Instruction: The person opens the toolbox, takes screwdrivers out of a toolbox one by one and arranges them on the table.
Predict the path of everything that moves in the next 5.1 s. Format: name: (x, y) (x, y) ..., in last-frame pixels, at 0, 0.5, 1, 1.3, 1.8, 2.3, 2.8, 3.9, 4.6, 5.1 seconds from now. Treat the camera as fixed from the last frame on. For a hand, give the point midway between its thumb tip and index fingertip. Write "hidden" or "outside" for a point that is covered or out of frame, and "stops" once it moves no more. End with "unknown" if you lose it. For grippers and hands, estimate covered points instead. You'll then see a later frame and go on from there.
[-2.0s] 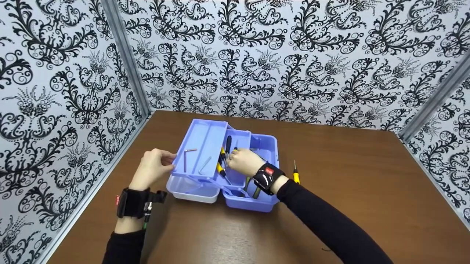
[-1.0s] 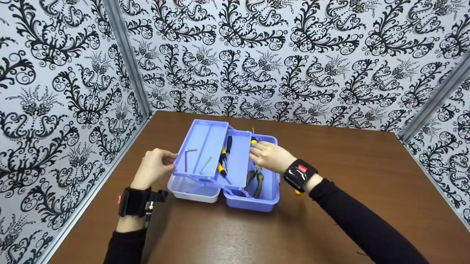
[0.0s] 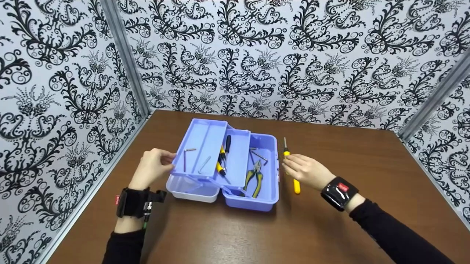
yellow-handled screwdriver: (286, 154) (302, 168) (305, 175) stops
right hand: (287, 166) (303, 178) (307, 183) (308, 185) (311, 186) (309, 186) (310, 186) (294, 162) (262, 147) (236, 151)

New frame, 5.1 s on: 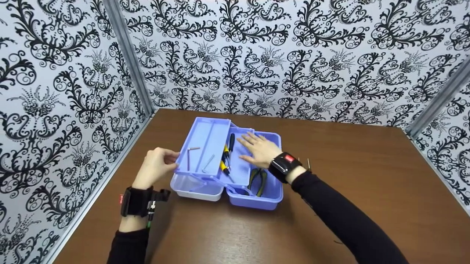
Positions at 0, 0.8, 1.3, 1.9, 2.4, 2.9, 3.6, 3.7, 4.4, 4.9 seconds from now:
black-handled screwdriver: (231, 148) (232, 149) (237, 155) (248, 148) (258, 141) (278, 139) (308, 155) (311, 157) (322, 175) (322, 179)
right hand: (240, 149) (233, 150) (241, 152) (251, 145) (262, 145) (280, 147) (309, 161) (312, 164) (323, 181) (323, 184)

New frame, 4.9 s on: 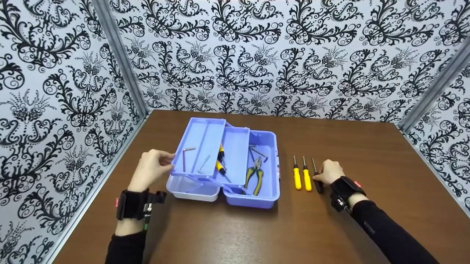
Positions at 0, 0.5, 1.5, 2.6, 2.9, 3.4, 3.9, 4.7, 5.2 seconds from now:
left hand: (174, 163) (174, 163) (174, 163) (174, 163) (174, 158) (174, 177) (176, 180) (177, 168) (175, 172)
right hand: (319, 180) (320, 180) (306, 157) (276, 167) (275, 169) (274, 169) (276, 170) stops

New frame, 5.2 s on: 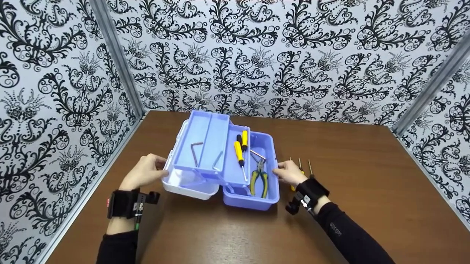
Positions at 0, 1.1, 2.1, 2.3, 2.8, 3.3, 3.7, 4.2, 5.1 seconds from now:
yellow-handled screwdriver: (241, 160) (241, 160) (241, 160) (241, 160) (241, 160) (231, 163) (232, 166) (228, 168) (240, 157)
left hand: (171, 172) (169, 188) (172, 163) stops
right hand: (273, 173) (271, 173) (270, 172) (271, 171) (257, 156) (233, 152) (233, 162) (230, 165) (246, 158)

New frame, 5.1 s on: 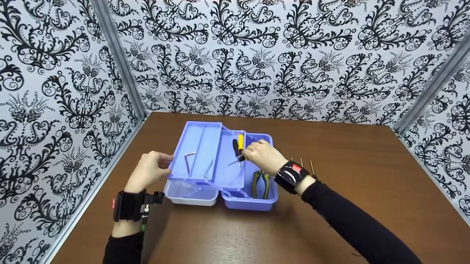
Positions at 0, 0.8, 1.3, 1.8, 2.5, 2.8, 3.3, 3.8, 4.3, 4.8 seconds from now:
yellow-handled screwdriver: (243, 158) (271, 150) (292, 155) (314, 165) (324, 176) stops
right hand: (248, 159) (272, 154) (293, 159) (314, 168) (325, 180) (326, 181) (325, 182) (327, 182) (331, 168) (316, 153)

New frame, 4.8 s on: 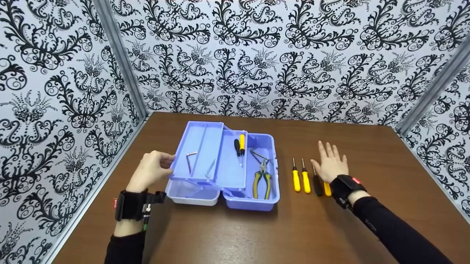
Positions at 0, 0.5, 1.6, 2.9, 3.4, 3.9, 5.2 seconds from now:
small black-handled screwdriver: (238, 152) (238, 152) (238, 152) (232, 149) (237, 147) (242, 146) (296, 145)
right hand: (318, 153) (293, 148) (241, 150) (234, 161) (233, 157) (245, 146) (297, 144)

